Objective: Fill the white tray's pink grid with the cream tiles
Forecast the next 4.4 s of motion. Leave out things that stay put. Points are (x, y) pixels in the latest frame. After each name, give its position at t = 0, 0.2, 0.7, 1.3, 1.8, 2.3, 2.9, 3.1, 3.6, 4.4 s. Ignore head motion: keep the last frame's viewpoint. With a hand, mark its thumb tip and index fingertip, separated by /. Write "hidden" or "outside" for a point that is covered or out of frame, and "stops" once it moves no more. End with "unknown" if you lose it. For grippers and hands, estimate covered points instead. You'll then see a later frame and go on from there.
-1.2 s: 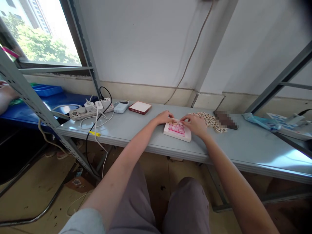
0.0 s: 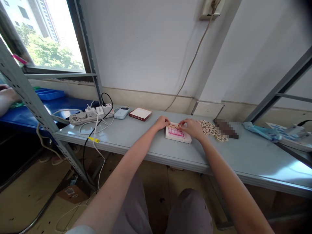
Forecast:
cream tile: hidden hidden hidden (200, 132) (191, 124) (183, 127) hidden hidden hidden hidden
right hand: (179, 126)/(180, 126) (179, 128)/(180, 126) (188, 123)/(187, 124) (201, 132)/(202, 131) (191, 126)/(191, 125) (184, 128)/(184, 129) (188, 125)/(186, 126) (182, 126)/(181, 127) (180, 127)/(179, 129) (193, 128)/(192, 124)

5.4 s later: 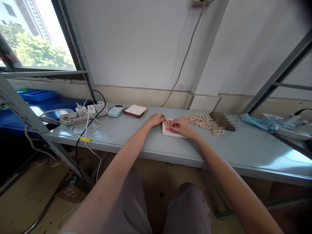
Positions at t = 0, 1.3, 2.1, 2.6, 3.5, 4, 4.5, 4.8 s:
cream tile: hidden (178, 119) (173, 126) hidden hidden hidden hidden hidden
cream tile: hidden hidden hidden hidden (186, 118) (176, 125) (179, 125) (178, 125)
left hand: (165, 119)/(165, 119) (169, 121)/(165, 119) (168, 121)/(165, 119) (170, 125)/(166, 119) stops
right hand: (169, 127)/(170, 129) (178, 120)/(178, 118) (172, 126)/(174, 127) (185, 119)/(185, 119) (185, 119)/(185, 117) (177, 126)/(177, 124) (178, 126)/(180, 127) (179, 124)/(180, 126)

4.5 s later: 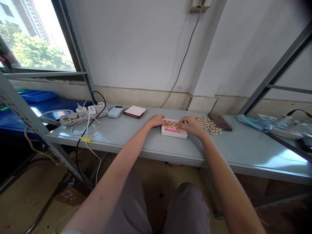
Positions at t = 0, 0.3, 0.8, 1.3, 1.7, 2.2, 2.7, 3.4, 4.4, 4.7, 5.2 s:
cream tile: hidden hidden hidden (190, 124) (179, 125) (178, 125) (178, 126) hidden hidden hidden hidden
right hand: (177, 126)/(179, 127) (178, 124)/(179, 126) (193, 126)/(195, 126) (192, 124)/(189, 122) (179, 126)/(180, 125) (179, 126)/(180, 125) (176, 126)/(177, 127) (195, 125)/(194, 125) (169, 129)/(167, 126) (169, 128)/(172, 131) (177, 121)/(175, 122)

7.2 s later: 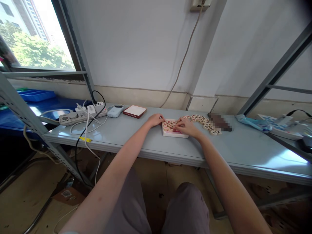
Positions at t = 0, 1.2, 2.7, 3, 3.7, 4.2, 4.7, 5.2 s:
cream tile: hidden hidden hidden hidden (188, 123) (180, 127) (180, 128) hidden
right hand: (174, 127)/(174, 130) (184, 121)/(184, 118) (177, 127)/(178, 130) (179, 122)/(180, 128) (188, 122)/(189, 121) (180, 128)/(179, 127) (181, 129)/(178, 123) (188, 119)/(189, 114)

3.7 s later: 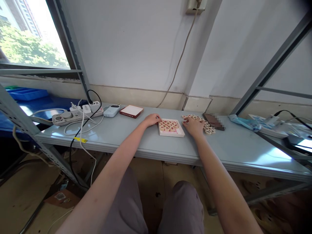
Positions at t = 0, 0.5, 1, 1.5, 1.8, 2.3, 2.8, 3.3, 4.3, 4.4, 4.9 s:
cream tile: (184, 122) (176, 126) (176, 127) hidden hidden hidden hidden hidden hidden hidden hidden
cream tile: hidden hidden hidden hidden hidden hidden (181, 120) (172, 122) hidden hidden hidden
right hand: (184, 122)/(185, 121) (176, 127)/(175, 126) (177, 128)/(174, 123) (184, 119)/(185, 114) (183, 121)/(185, 116) (184, 120)/(183, 115) (182, 121)/(181, 120) (173, 123)/(170, 121) (181, 114)/(176, 118) (187, 115)/(186, 114) (183, 122)/(182, 120)

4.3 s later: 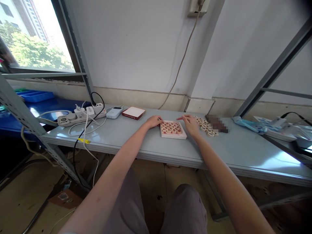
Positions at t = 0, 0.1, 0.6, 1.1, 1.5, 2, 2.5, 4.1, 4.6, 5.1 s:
cream tile: hidden hidden (184, 123) (180, 122) (170, 129) (171, 126) hidden hidden hidden hidden
left hand: (164, 122)/(163, 122) (164, 121)/(162, 123) (160, 121)/(161, 120) (161, 120)/(161, 120) (161, 120)/(161, 120) (161, 120)/(161, 121) (161, 120)/(161, 120) (161, 120)/(160, 122) (161, 120)/(161, 122) (159, 121)/(160, 116)
right hand: (183, 116)/(178, 120) (189, 117)/(188, 116) (185, 124)/(184, 121) (180, 124)/(179, 123) (173, 130)/(171, 127) (172, 127)/(172, 134) (188, 123)/(195, 118) (178, 123)/(177, 129) (182, 120)/(180, 126) (187, 122)/(188, 119)

